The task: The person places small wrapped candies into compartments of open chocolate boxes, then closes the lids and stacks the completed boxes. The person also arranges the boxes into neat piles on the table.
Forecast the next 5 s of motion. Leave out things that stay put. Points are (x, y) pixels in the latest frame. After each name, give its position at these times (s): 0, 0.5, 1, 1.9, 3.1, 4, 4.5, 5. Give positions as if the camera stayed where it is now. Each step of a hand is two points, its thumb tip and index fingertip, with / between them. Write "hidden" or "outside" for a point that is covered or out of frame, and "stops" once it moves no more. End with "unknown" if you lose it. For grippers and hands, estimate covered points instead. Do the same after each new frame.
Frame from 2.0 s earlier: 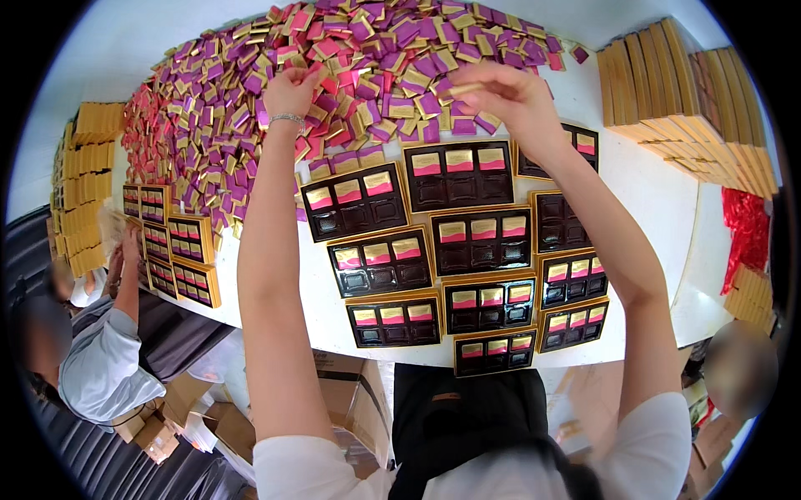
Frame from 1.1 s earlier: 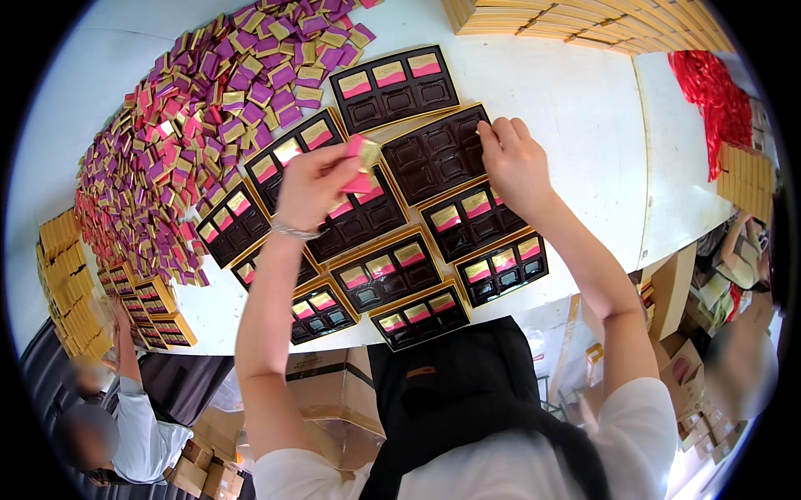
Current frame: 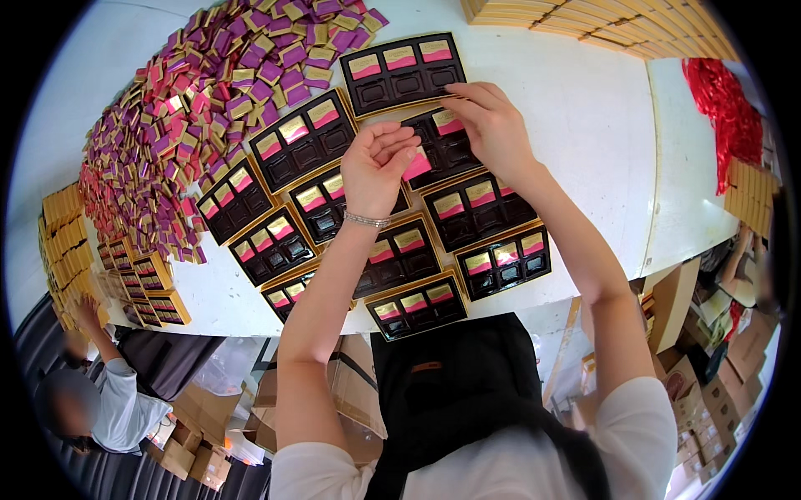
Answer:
pink and gold wrapped candy: (417, 162) (401, 140) (397, 131) hidden (415, 140) stops
left hand: (410, 149)/(401, 127) (385, 133)/(414, 125) (396, 133)/(388, 121) (436, 162)/(419, 127) (332, 64)/(325, 44) (377, 130)/(387, 101) (347, 33)/(333, 19) (399, 101)/(394, 84)
right hand: (461, 111)/(447, 100) (455, 172)/(459, 118) (444, 172)/(449, 120) (443, 173)/(445, 121) (386, 41)/(383, 31) (419, 117)/(410, 88) (366, 19)/(363, 3) (452, 77)/(457, 65)

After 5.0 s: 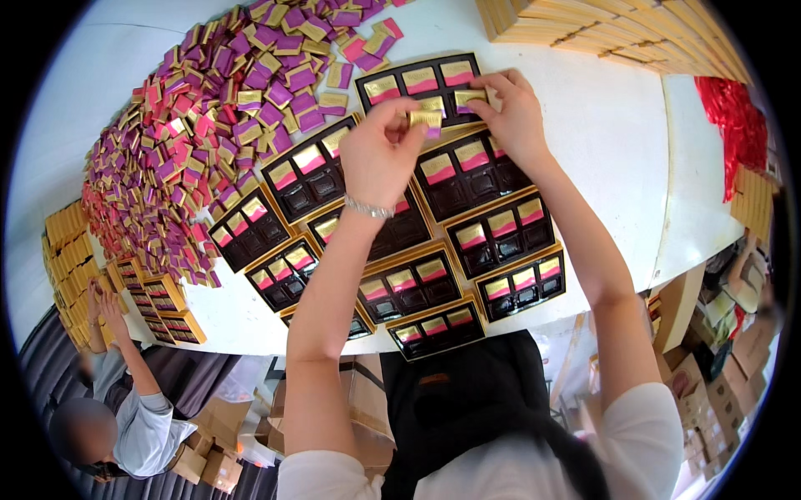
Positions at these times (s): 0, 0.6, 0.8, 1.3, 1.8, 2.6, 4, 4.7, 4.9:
purple and gold wrapped candy: (425, 122) (437, 159) (440, 171) (447, 200) stops
purple and gold wrapped candy: hidden (377, 44) (377, 44) (425, 47) (503, 178) (511, 174) stops
purple and gold wrapped candy: hidden hidden hidden hidden hidden hidden hidden (424, 95) (452, 175)
purple and gold wrapped candy: hidden hidden hidden hidden hidden hidden hidden (510, 152) (527, 205)
left hand: (419, 128)/(413, 109) (464, 238)/(460, 197) (467, 237)/(463, 197) (345, 16)/outside (478, 193)/(472, 165) (478, 243)/(462, 206) (355, 16)/outside (401, 71)/(436, 75) (432, 153)/(449, 150)
right hand: (472, 99)/(477, 86) (457, 123)/(454, 102) (394, 50)/(384, 36) (430, 55)/(424, 35) (524, 190)/(507, 172) (479, 234)/(478, 185) (373, 7)/outside (526, 152)/(511, 130) (540, 203)/(530, 192)

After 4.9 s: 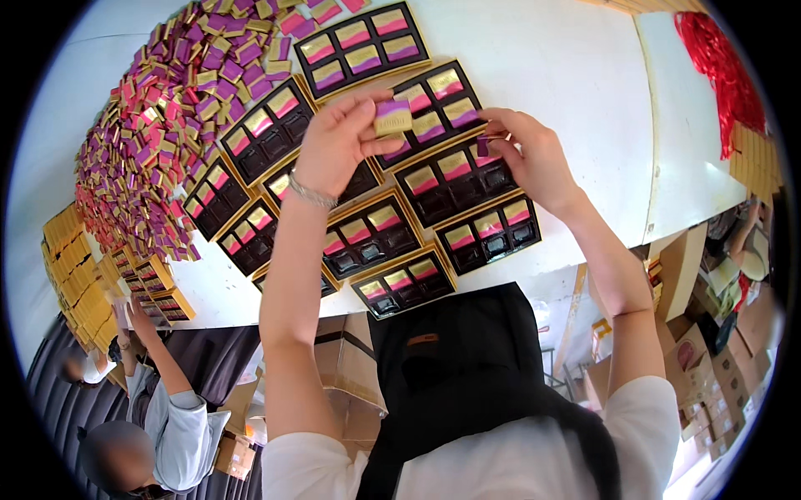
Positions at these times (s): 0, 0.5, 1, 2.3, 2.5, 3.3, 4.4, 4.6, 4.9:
purple and gold wrapped candy: (393, 117) hidden hidden (437, 207) stops
purple and gold wrapped candy: (486, 146) (476, 170) (467, 193) stops
purple and gold wrapped candy: hidden hidden hidden (477, 123) (497, 171) (498, 180) stops
purple and gold wrapped candy: hidden hidden hidden (410, 173) (466, 255) hidden (471, 259) stops
left hand: (366, 97)/(391, 95) (440, 209)/(451, 200) (451, 258)/(442, 207) (409, 192)/(410, 172) (455, 263)/(470, 253) (461, 285)/(475, 262) (295, 45)/(273, 43) (305, 43)/(284, 37) (349, 81)/(335, 63)
right hand: (496, 141)/(483, 129) (484, 203)/(464, 194) (463, 248)/(465, 201) (490, 108)/(477, 96) (500, 165)/(499, 151) (481, 221)/(492, 177) (320, 23)/(317, 15) (317, 19)/(325, 3) (503, 117)/(494, 107)

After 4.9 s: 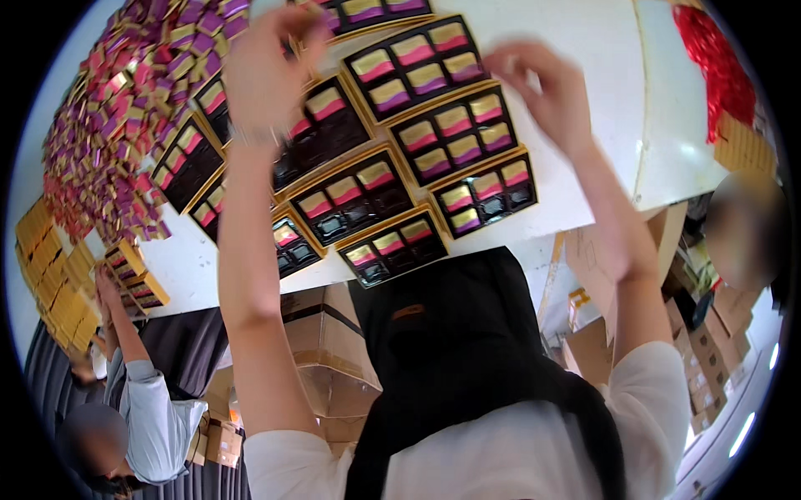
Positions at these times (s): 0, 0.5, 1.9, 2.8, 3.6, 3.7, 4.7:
purple and gold wrapped candy: (320, 22) hidden (493, 202) hidden (494, 208) stops
purple and gold wrapped candy: (488, 65) hidden (519, 202) hidden (520, 195) stops
left hand: (331, 32)/(315, 15) (489, 222)/(492, 207) (483, 219)/(490, 208) (485, 249)/(489, 202) (328, 59)/(313, 26) (251, 41)/(238, 23) (203, 109)/(200, 89)
right hand: (499, 71)/(490, 60) (511, 203)/(518, 183) (520, 203)/(520, 190) (487, 225)/(503, 177) outside outside (269, 53)/(266, 51)

